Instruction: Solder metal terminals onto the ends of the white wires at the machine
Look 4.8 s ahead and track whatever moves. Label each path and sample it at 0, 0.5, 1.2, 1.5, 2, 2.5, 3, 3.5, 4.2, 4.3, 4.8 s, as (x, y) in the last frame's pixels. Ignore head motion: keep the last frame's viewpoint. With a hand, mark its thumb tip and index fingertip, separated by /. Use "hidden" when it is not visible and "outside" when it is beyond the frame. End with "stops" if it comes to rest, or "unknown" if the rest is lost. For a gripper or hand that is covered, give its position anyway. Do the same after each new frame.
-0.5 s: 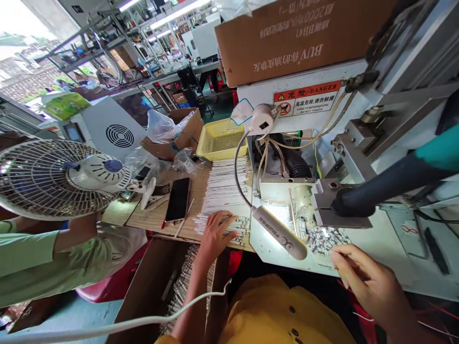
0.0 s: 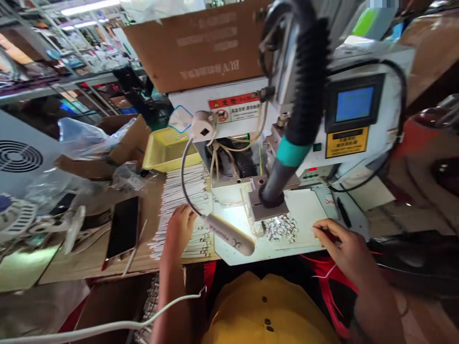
white wire: hidden (206, 236) (250, 229) (251, 231) (250, 231) (250, 229) (193, 244) hidden hidden hidden hidden
small metal terminal: (313, 227) (301, 224) (261, 229) (261, 231) (261, 230) (261, 228) hidden hidden hidden hidden hidden
small metal terminal: hidden hidden hidden hidden hidden hidden (294, 225) (294, 221) (259, 229) stops
left hand: (195, 212)/(199, 213) (209, 227)/(221, 222) (248, 224)/(259, 231) (249, 226)/(256, 227) (249, 230)/(251, 234) (244, 227)/(255, 233) (198, 238)/(203, 235) (195, 217)/(201, 218) (250, 226)/(258, 229) (250, 223)/(258, 229) (253, 221)/(261, 227)
right hand: (312, 232)/(313, 235) (304, 223)/(302, 225) (268, 222)/(270, 233) (261, 222)/(270, 233) (262, 224)/(269, 230) (263, 224)/(268, 235) (298, 224)/(299, 223) (296, 225)/(293, 220) (262, 219)/(268, 232) stops

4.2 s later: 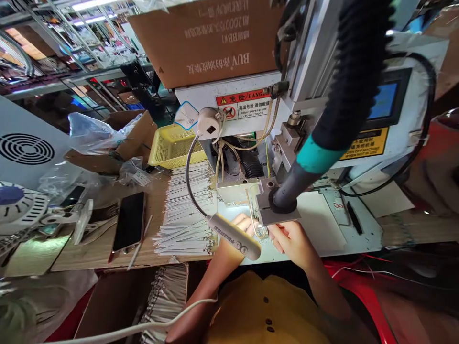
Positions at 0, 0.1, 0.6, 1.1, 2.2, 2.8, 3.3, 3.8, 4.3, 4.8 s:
white wire: hidden hidden hidden hidden hidden hidden (254, 229) (254, 230) (255, 230) (191, 239)
small metal terminal: hidden hidden hidden hidden (305, 227) (284, 228) (264, 230) (264, 230) (264, 230) hidden
left hand: (254, 227)/(263, 231) (255, 224)/(262, 230) (258, 222)/(265, 228) (255, 222)/(263, 236) (198, 213)/(203, 214) (226, 225)/(239, 225) (253, 224)/(262, 226) (256, 223)/(265, 226) (250, 226)/(261, 231) (195, 231)/(199, 222)
right hand: (267, 221)/(273, 234) (266, 221)/(273, 234) (266, 223)/(275, 235) (265, 223)/(275, 235) (307, 228)/(306, 229) (287, 230)/(283, 230) (266, 223)/(274, 236) (265, 224)/(276, 235) (267, 226)/(272, 237) (302, 225)/(303, 225)

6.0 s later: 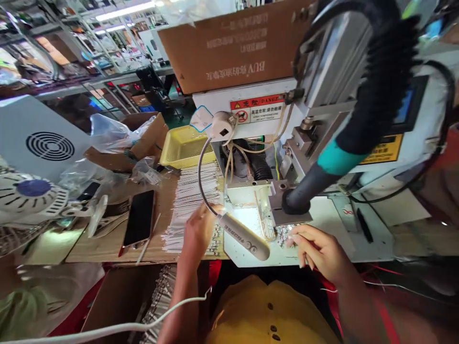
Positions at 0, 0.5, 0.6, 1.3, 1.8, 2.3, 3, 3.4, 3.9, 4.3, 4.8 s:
white wire: (203, 215) (261, 232) (261, 232) (262, 231) (263, 231) (262, 231) (198, 234) hidden hidden hidden hidden
small metal terminal: (290, 237) (271, 233) (272, 233) (272, 233) (272, 233) hidden hidden hidden hidden hidden hidden
left hand: (215, 215)/(225, 212) (262, 223)/(269, 235) (262, 222)/(270, 236) (262, 222)/(273, 233) (261, 227)/(265, 242) (259, 226)/(266, 238) (212, 230)/(219, 228) (205, 230)/(209, 221) (207, 205)/(210, 204) (199, 205)/(205, 203) (199, 206)/(206, 205)
right hand: (293, 235)/(289, 238) (273, 225)/(281, 238) (272, 225)/(281, 239) (272, 226)/(282, 239) (273, 225)/(283, 240) (273, 227)/(282, 239) (302, 251)/(297, 257) (311, 246)/(313, 245) (309, 251)/(303, 240) (304, 237)/(305, 237) (304, 238)/(304, 233)

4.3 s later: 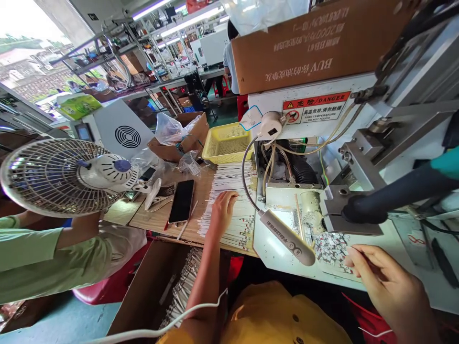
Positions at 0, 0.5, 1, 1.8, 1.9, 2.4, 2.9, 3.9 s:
white wire: hidden hidden (269, 275) (285, 280) (281, 269) hidden hidden hidden
white wire: hidden hidden hidden hidden hidden hidden (244, 216) (299, 237)
left hand: (235, 198)/(240, 197) (235, 199)/(241, 199) (276, 255)/(280, 260) (279, 252)/(284, 265) (273, 252)/(277, 263) (239, 204)/(242, 205) (251, 220)/(259, 223) (306, 232)/(308, 240)
right hand: (350, 254)/(350, 253) (350, 254)/(349, 249) (281, 286)/(273, 281) (283, 283)/(289, 304) (284, 284)/(285, 297) (356, 253)/(357, 252) (347, 254)/(337, 249) (310, 233)/(319, 247)

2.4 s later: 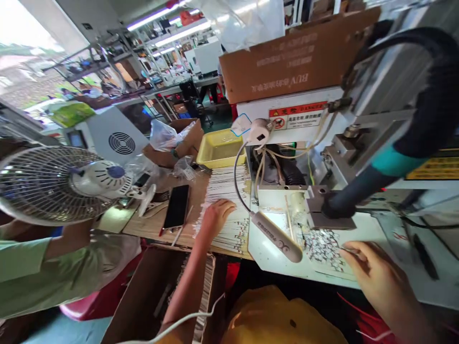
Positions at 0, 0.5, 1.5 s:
white wire: hidden (237, 218) (288, 236)
left hand: (232, 207)/(235, 208) (243, 223)/(251, 225) (295, 231)/(297, 239)
right hand: (342, 249)/(344, 248) (332, 250)/(324, 246) (299, 232)/(308, 245)

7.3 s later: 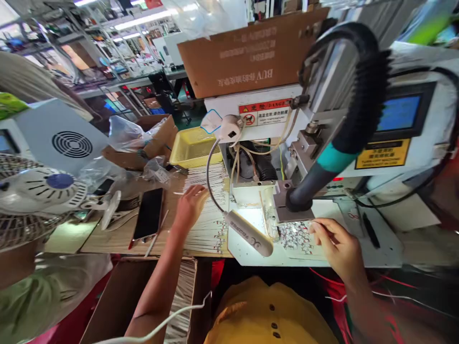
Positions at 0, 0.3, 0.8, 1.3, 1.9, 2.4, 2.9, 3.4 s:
white wire: (188, 194) (215, 206) (265, 230) stops
small metal terminal: (311, 226) (285, 232) (275, 233) (275, 233) (275, 233) (275, 233) (276, 233) hidden
left hand: (208, 194)/(212, 195) (237, 224)/(249, 226) (262, 223)/(269, 233) (264, 225)/(270, 237) (265, 224)/(274, 236) (261, 230)/(271, 238) (265, 221)/(275, 238) (273, 224)/(276, 236)
right hand: (315, 227)/(312, 228) (289, 230)/(288, 238) (277, 225)/(284, 238) (277, 226)/(284, 238) (277, 226)/(285, 239) (280, 229)/(285, 241) (277, 227)/(287, 240) (277, 226)/(285, 239)

